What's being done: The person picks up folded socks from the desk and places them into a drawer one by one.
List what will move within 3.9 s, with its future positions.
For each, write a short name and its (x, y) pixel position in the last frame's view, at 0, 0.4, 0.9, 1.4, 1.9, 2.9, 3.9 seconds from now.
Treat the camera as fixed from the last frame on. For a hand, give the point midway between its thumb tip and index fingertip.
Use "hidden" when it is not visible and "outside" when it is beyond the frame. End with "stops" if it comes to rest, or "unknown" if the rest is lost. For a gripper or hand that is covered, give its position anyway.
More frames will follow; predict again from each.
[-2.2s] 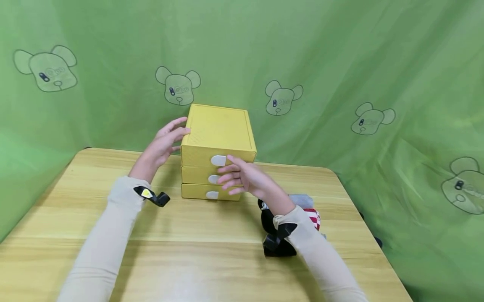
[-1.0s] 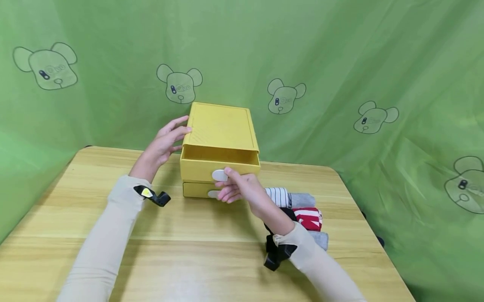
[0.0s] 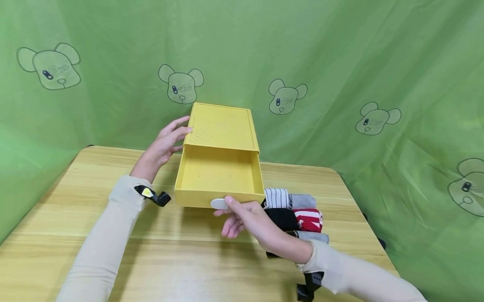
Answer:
white folded socks with black stripes: (277, 198) (277, 198) (277, 198) (277, 198) (277, 198) (274, 200) (292, 171)
right hand: (232, 206) (234, 207) (254, 211) (286, 182) (280, 190) (279, 198) (300, 166)

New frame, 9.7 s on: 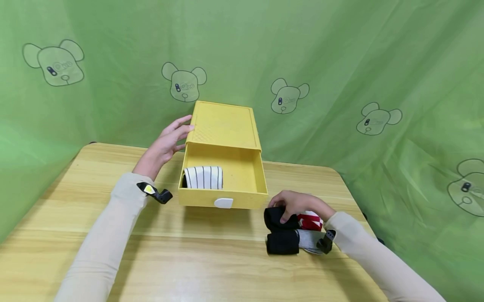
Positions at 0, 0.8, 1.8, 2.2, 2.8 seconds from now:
black folded socks: (281, 219) (281, 218) (278, 206) (282, 198) (294, 175)
right hand: (286, 216) (288, 218) (286, 203) (289, 197) (300, 174)

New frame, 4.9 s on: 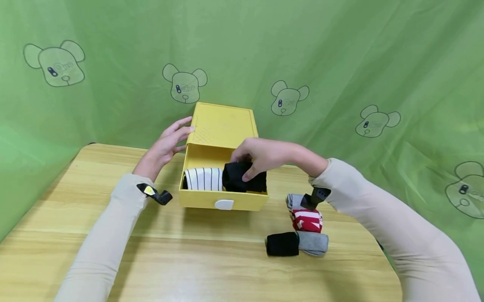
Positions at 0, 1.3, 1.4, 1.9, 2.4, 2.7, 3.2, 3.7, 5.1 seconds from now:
right hand: (251, 178) (249, 178) (250, 179) (250, 184) (247, 182) (247, 182) (247, 181) (248, 177) (227, 235)

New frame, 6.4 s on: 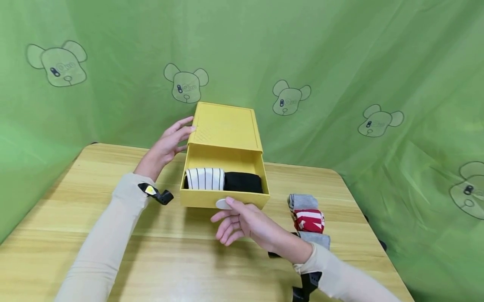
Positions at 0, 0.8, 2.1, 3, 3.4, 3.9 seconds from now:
yellow drawer with white handle: (225, 180) (224, 171) (225, 156) stops
right hand: (230, 209) (230, 190) (233, 164) (233, 166) (233, 180) (231, 180)

